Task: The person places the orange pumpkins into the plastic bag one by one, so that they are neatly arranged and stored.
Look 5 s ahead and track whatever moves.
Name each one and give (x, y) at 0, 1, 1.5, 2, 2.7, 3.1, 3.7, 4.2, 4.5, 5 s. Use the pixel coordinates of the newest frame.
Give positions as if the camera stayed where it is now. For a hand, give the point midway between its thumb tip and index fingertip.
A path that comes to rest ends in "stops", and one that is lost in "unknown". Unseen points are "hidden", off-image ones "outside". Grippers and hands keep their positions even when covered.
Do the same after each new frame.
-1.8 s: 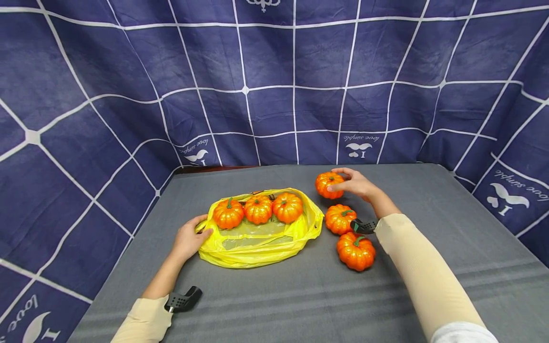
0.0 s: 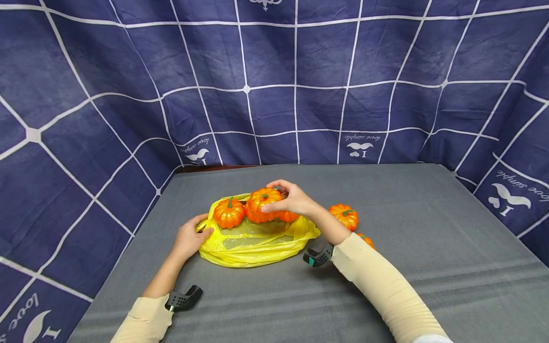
small orange pumpkin: (267, 204) (238, 226) (231, 233) (228, 237) stops
right hand: (261, 199) (232, 222) (224, 230) (222, 235) (222, 234) (223, 230) (230, 222) (249, 216) (266, 213) (299, 213)

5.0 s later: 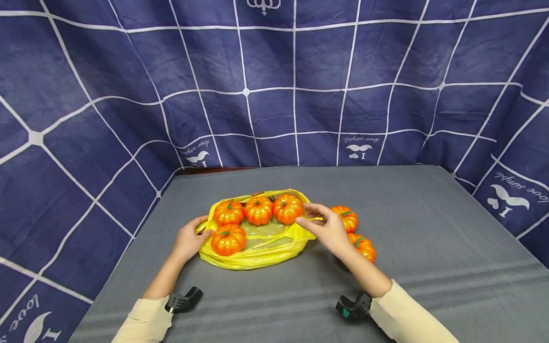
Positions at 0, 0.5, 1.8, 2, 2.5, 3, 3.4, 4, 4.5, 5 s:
small orange pumpkin: (345, 218) (345, 218) (341, 220) (341, 220) (342, 218) (339, 210) (330, 205) (304, 205) (284, 215) (272, 219)
right hand: (298, 214) (331, 207) (342, 215) (342, 215) (344, 213) (342, 206) (332, 200) (305, 200) (282, 209) (270, 213)

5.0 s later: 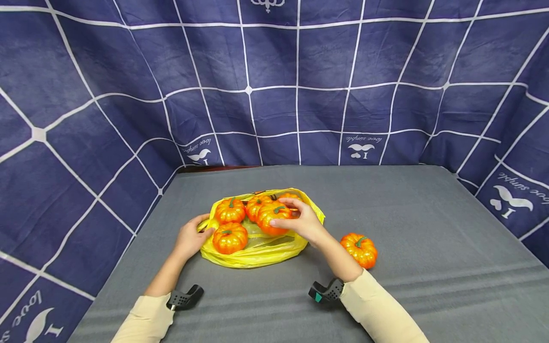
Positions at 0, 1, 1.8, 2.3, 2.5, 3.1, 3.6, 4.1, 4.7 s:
small orange pumpkin: (274, 218) (264, 230) (263, 233) stops
right hand: (272, 212) (260, 226) (259, 231) (258, 233) (258, 233) (259, 227) (274, 213) (300, 206) (342, 217)

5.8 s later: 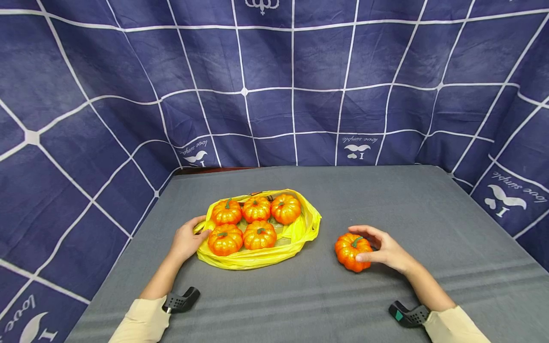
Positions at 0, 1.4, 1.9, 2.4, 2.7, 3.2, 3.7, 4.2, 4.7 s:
small orange pumpkin: (353, 252) (353, 251) (346, 249) (330, 236) (319, 229) (304, 222) (292, 221) (289, 225) (291, 227)
right hand: (353, 245) (352, 248) (345, 245) (327, 233) (317, 225) (301, 219) (287, 217) (283, 222) (285, 223)

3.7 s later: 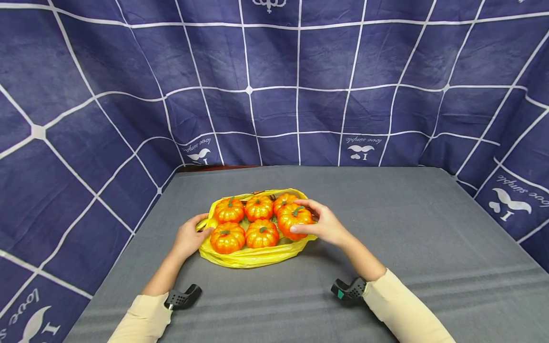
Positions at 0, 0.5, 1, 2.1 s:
right hand: (290, 216) (286, 222) (288, 223) (286, 228)

